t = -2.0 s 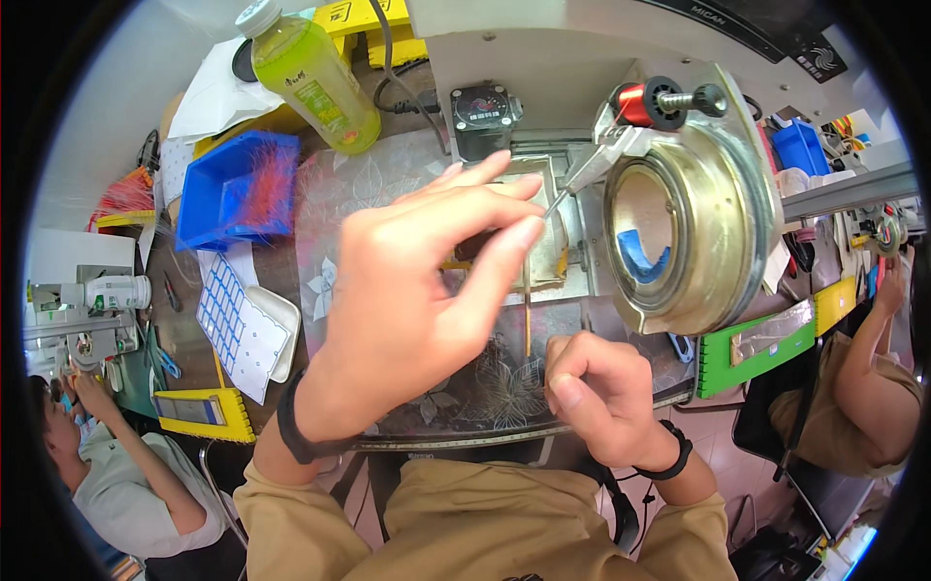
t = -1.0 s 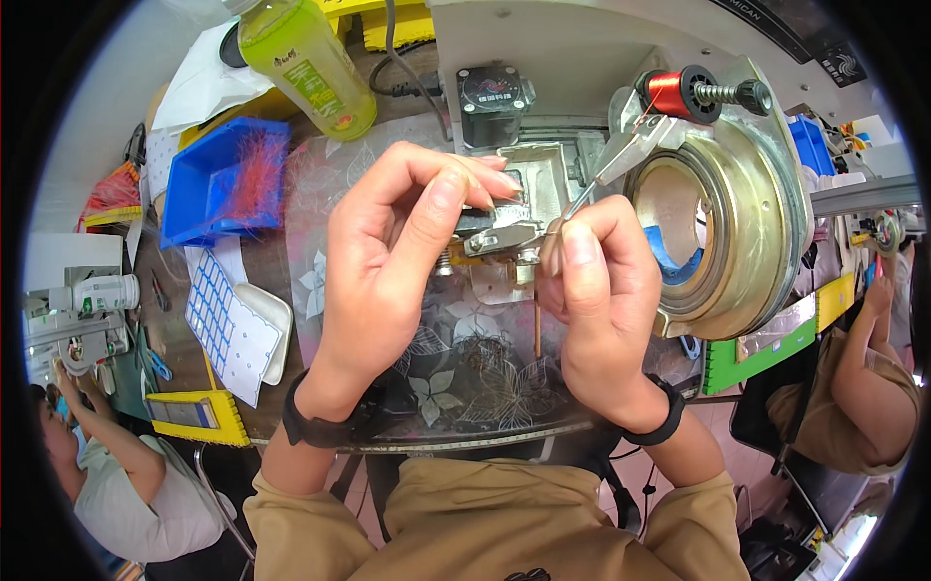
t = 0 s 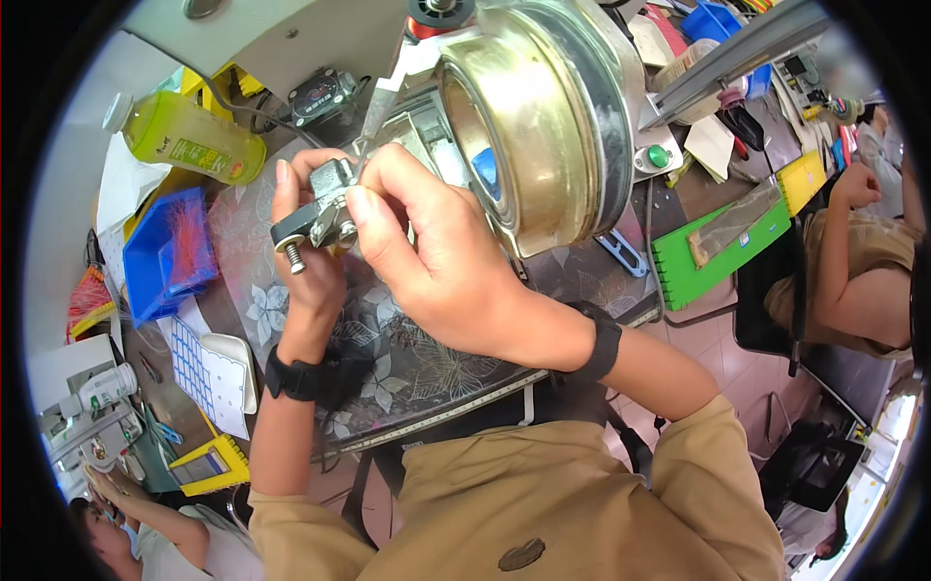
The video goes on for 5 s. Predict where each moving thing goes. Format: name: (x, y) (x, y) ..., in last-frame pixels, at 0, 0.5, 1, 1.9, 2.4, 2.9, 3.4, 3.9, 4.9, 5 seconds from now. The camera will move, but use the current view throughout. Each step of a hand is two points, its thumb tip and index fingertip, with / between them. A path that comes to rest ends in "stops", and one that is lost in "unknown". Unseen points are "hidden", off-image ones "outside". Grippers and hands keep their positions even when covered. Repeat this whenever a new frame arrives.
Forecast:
left hand: (278, 168)/(344, 160) (250, 222)/(259, 198) (522, 477)/(530, 444) (551, 523)/(559, 518) (548, 548)/(564, 559) (542, 539)/(545, 548) (537, 527)/(551, 528) (528, 564)/(533, 568) (539, 511)/(528, 482) (542, 511)/(529, 480)
right hand: (350, 201)/(371, 218) (427, 423)/(437, 408) (559, 402)/(519, 422) (419, 478)/(420, 469) (403, 461)/(402, 449) (389, 428)/(387, 417) (381, 415)/(386, 408) (374, 406)/(375, 400) (388, 512)/(389, 499) (388, 515)/(389, 503)

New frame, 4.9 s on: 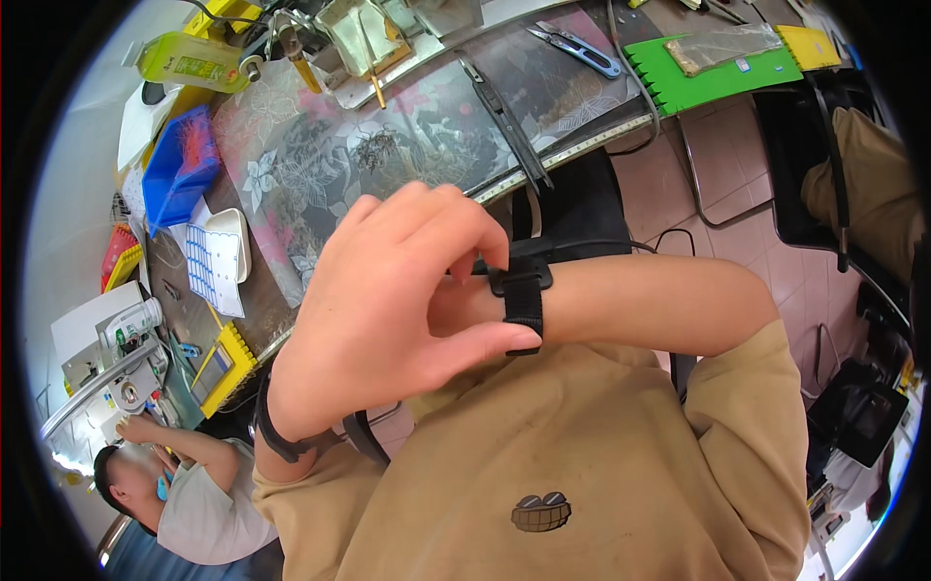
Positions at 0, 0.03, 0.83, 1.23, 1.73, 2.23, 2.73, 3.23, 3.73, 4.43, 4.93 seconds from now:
left hand: (515, 336)/(484, 272) (517, 333)/(484, 268) (327, 164)/(321, 161) (575, 297)/(522, 127) (649, 316)/(635, 227) (526, 250)/(518, 162) (277, 112)/(275, 102) (239, 74)/(249, 57) (277, 113)/(254, 62) (283, 120)/(261, 78) (238, 126)/(215, 87)
right hand: (327, 330)/(335, 322) (324, 332)/(333, 325) (507, 81)/(507, 92) unknown

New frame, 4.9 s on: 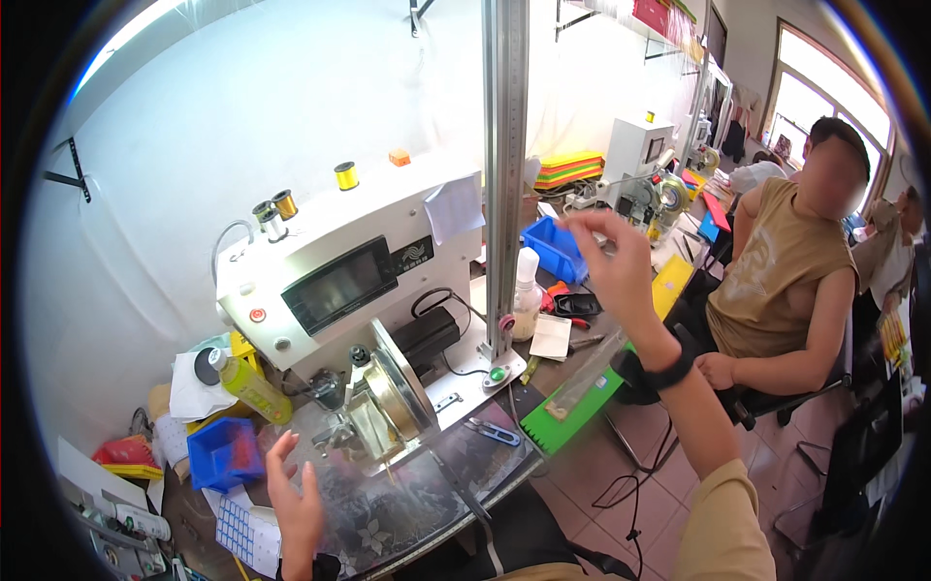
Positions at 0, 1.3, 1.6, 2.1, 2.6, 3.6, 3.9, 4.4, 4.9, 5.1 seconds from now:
left hand: (308, 470)/(290, 437) outside outside (418, 563)/(426, 565) (400, 538)/(407, 533) (356, 442)/(352, 418) (343, 440)/(345, 424) (346, 433)/(346, 423) (297, 470)/(303, 462) (296, 468)/(297, 458)
right hand: (576, 228)/(568, 221) (504, 545)/(521, 536) (553, 533)/(562, 528) (468, 566)/(438, 515) (448, 541)/(439, 521) (425, 393)/(420, 379) (423, 396)/(417, 385) (426, 393)/(420, 388) (479, 360)/(498, 372) (478, 356)/(495, 365)

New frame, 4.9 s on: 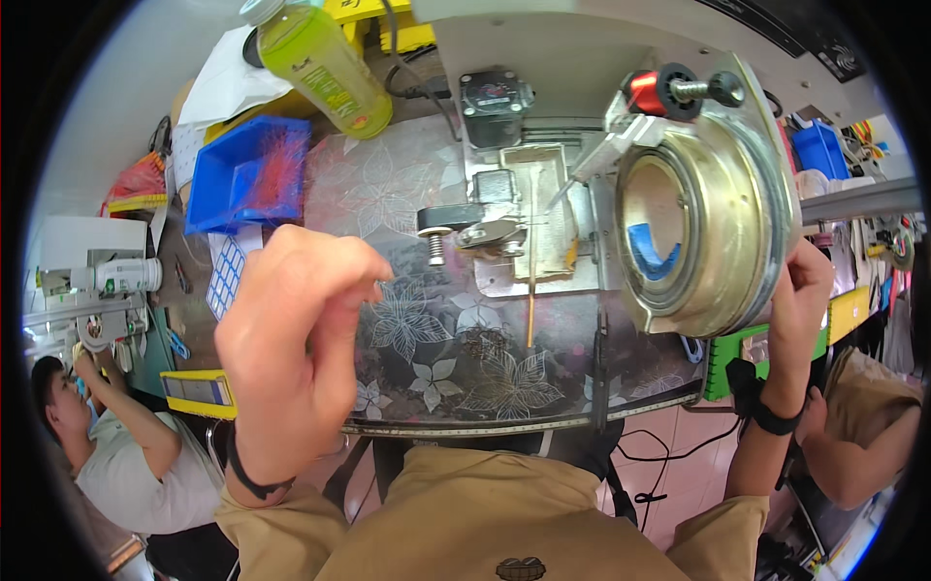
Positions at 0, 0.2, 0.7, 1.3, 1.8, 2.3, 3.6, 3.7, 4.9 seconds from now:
left hand: (349, 282)/(371, 274) (348, 253)/(360, 239) (417, 258)/(429, 243) (392, 254)/(403, 249) (393, 251)/(402, 246) (363, 181)/(390, 156) (432, 252)/(445, 256) (434, 258)/(451, 260) (450, 347)/(491, 319)
right hand: (766, 245)/(767, 278) (772, 242)/(781, 276) (737, 260)/(742, 245) (838, 235)/(832, 271) (789, 236)/(789, 266) (797, 319)/(810, 291) (753, 451)/(751, 442) (751, 448)/(749, 440) (548, 265)/(547, 285)

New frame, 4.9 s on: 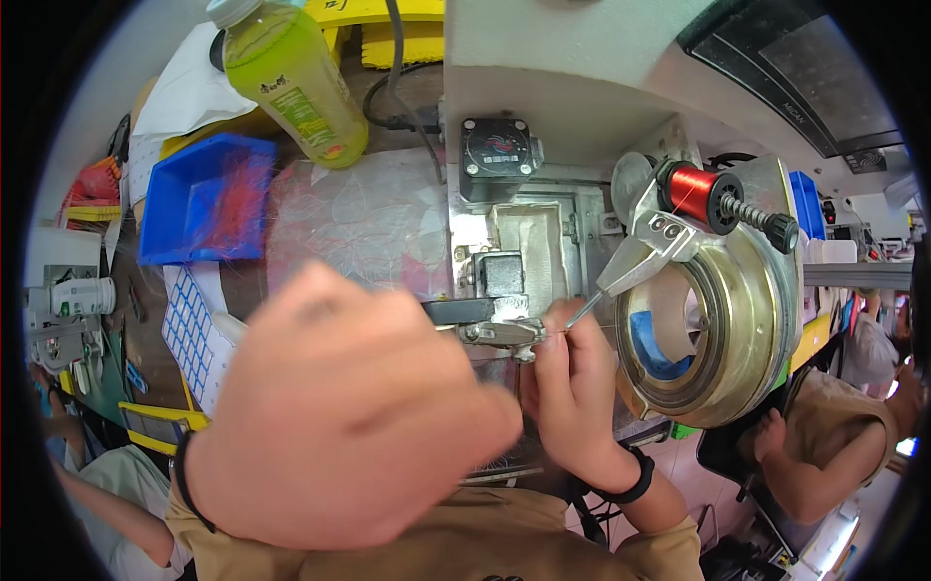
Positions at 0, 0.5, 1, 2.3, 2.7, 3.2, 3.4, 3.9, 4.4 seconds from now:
white-tipped swab stick: hidden hidden hidden (628, 450) (630, 456) (618, 452) (557, 379) (520, 364) (520, 364)
left hand: (456, 444)/(502, 422) (510, 285)/(552, 265) (478, 353)/(494, 344) (446, 443)/(483, 444) (440, 443)/(478, 448) (449, 445)/(481, 450) (454, 447)/(485, 452) (464, 452)/(486, 458) (448, 467)/(473, 476)
right hand: (535, 330)/(532, 347) (539, 266)/(523, 254) (534, 355)/(537, 289) outside outside/(654, 566) (611, 559)/(632, 553) (543, 473)/(557, 464) (596, 438)/(609, 413) (652, 396)/(653, 399)

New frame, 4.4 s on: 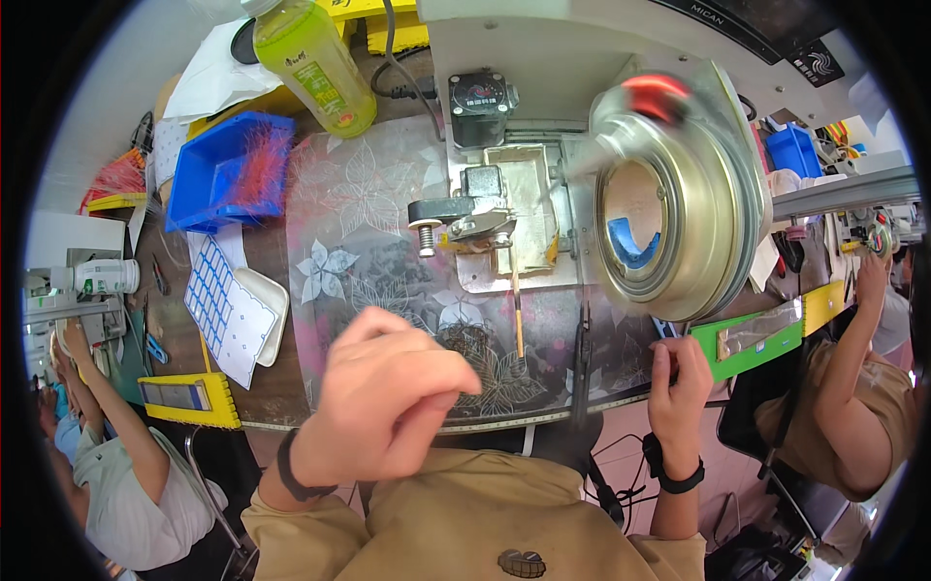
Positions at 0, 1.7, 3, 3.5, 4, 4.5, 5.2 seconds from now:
blue thread snips: (665, 330) (665, 330) (665, 330) (665, 330) hidden hidden (544, 276)
left hand: (443, 376)/(464, 378) (416, 265)/(424, 203) (400, 230)/(408, 186) (385, 242)/(393, 191) (426, 243)/(458, 218) (466, 277)/(489, 268) (474, 273)/(491, 265)
right hand: (661, 350)/(663, 353) (651, 338)/(651, 344) (641, 332)/(646, 338) (633, 333)/(639, 339) (653, 335)/(673, 308) (660, 362)/(661, 340) (580, 264)/(505, 323)

